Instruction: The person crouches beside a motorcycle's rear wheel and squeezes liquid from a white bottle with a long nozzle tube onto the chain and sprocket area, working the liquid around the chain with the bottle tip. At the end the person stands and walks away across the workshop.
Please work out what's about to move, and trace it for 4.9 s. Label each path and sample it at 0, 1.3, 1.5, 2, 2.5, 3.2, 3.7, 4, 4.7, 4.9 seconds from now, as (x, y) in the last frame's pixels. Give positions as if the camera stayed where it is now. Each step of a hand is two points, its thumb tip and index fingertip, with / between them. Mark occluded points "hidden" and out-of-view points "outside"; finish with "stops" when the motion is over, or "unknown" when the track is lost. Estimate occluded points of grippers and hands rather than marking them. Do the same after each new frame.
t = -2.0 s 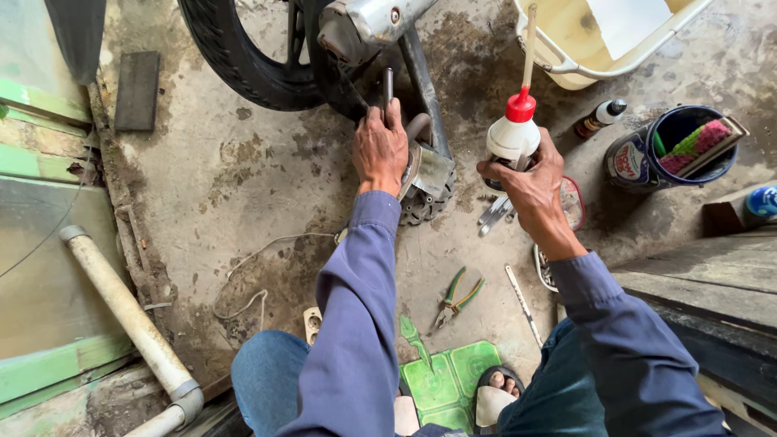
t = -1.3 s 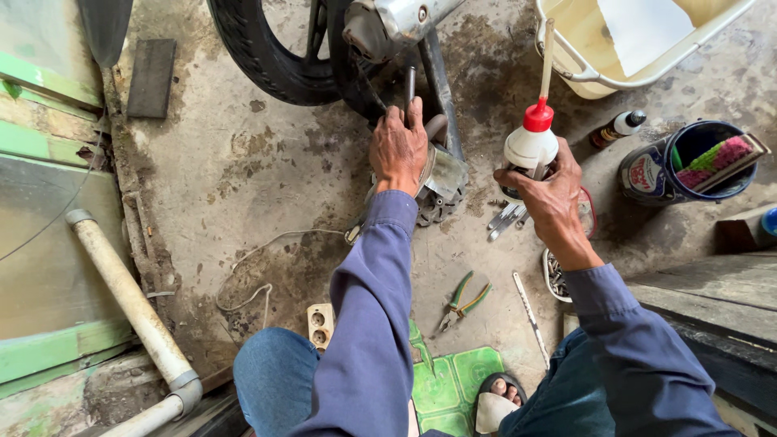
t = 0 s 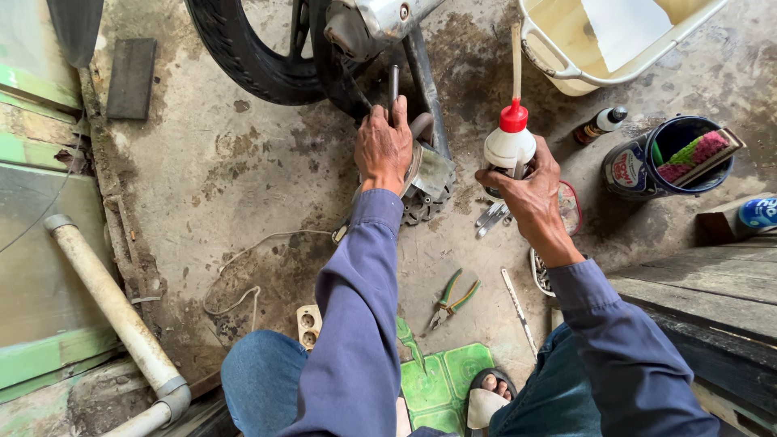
white squeeze bottle with red cap and long nozzle: (510, 148) (516, 174) (504, 187) (482, 185) (475, 180) (482, 189) (547, 148) (523, 125) (507, 151) (504, 153)
left hand: (402, 98)/(391, 120) (391, 147)/(395, 124) (410, 144)/(398, 115) (401, 122)/(400, 118) (402, 125)/(402, 121) (407, 121)/(406, 113) (400, 116)/(397, 111) (405, 147)/(399, 121) (406, 135)/(403, 125) (405, 130)/(402, 123)
right hand: (477, 176)/(504, 142) (512, 208)/(521, 168) (510, 220)/(515, 186) (492, 208)/(495, 178) (484, 205)/(488, 168) (484, 220)/(491, 186) (533, 180)/(547, 145) (496, 168)/(511, 107) (476, 185)/(502, 144) (474, 186)/(499, 144)

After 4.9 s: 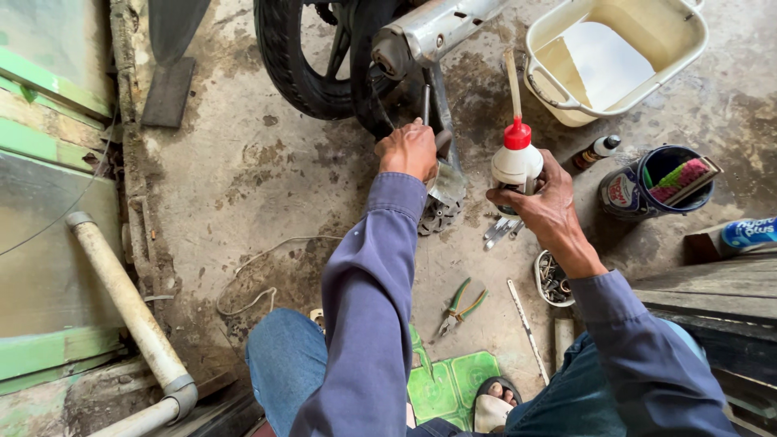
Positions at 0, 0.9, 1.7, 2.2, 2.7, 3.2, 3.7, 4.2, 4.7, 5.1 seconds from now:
left hand: (423, 147)/(420, 142) (427, 153)/(424, 144) (433, 147)/(427, 140) (439, 142)/(428, 137) (432, 146)/(427, 139) (431, 154)/(425, 140) (431, 153)/(426, 139) (428, 155)/(424, 143) (424, 156)/(422, 143) (421, 154)/(419, 146)

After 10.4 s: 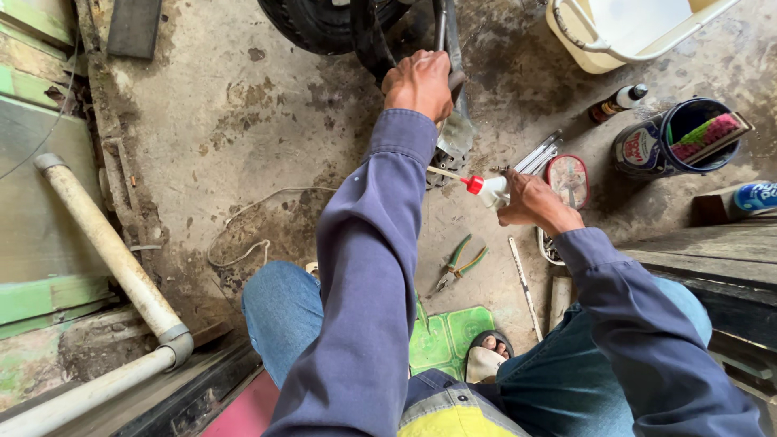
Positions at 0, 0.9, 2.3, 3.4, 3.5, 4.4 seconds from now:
white squeeze bottle with red cap and long nozzle: (495, 192) (485, 181) (484, 177) (501, 185) (511, 185) (561, 111)
left hand: (440, 87)/(439, 69) (445, 88)/(436, 75) (443, 92)/(438, 72) (450, 84)/(437, 66) (453, 78)/(438, 62) (427, 101)/(422, 88)
right hand: (504, 217)/(507, 190) (496, 202)/(502, 178) (496, 199)/(500, 173) (505, 215)/(506, 176) (518, 219)/(514, 179) (526, 128)/(560, 92)

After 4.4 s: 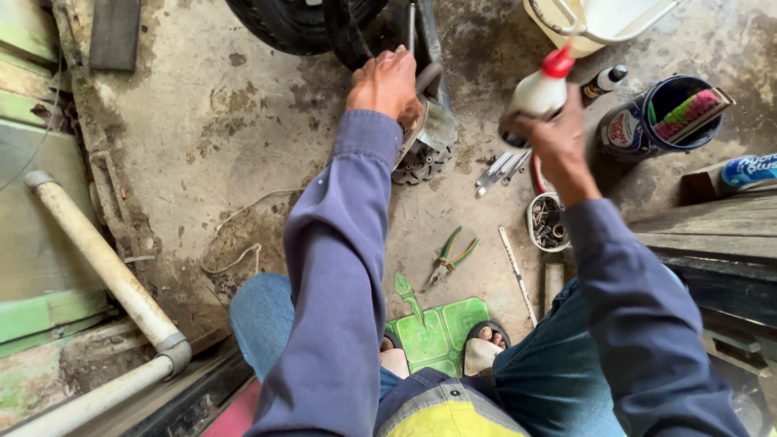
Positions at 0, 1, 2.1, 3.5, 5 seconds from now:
white squeeze bottle with red cap and long nozzle: (538, 97) (507, 205) (491, 204) (483, 207) (483, 207)
left hand: (406, 96)/(402, 82) (422, 107)/(412, 73) (416, 130)/(410, 86) (424, 96)/(417, 84) (420, 102)/(418, 78)
right hand: (507, 116)/(538, 78) (480, 192)/(525, 186) (464, 196)/(498, 178) (508, 114)/(497, 133) (510, 203)/(508, 199)

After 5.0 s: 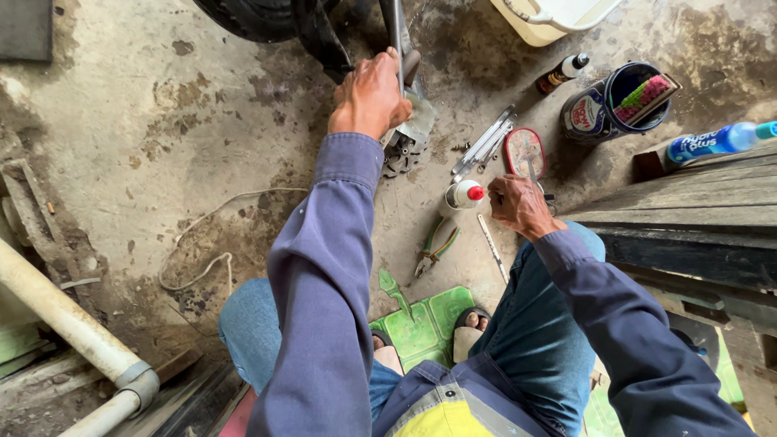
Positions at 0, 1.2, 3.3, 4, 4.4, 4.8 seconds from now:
left hand: (396, 91)/(392, 67) (409, 66)/(405, 55) (436, 88)/(435, 72) unknown
right hand: (488, 190)/(485, 187) (484, 191)/(474, 184) (489, 193)/(502, 191) (497, 199)/(494, 192) (497, 202)/(488, 192) (481, 189)/(489, 187)

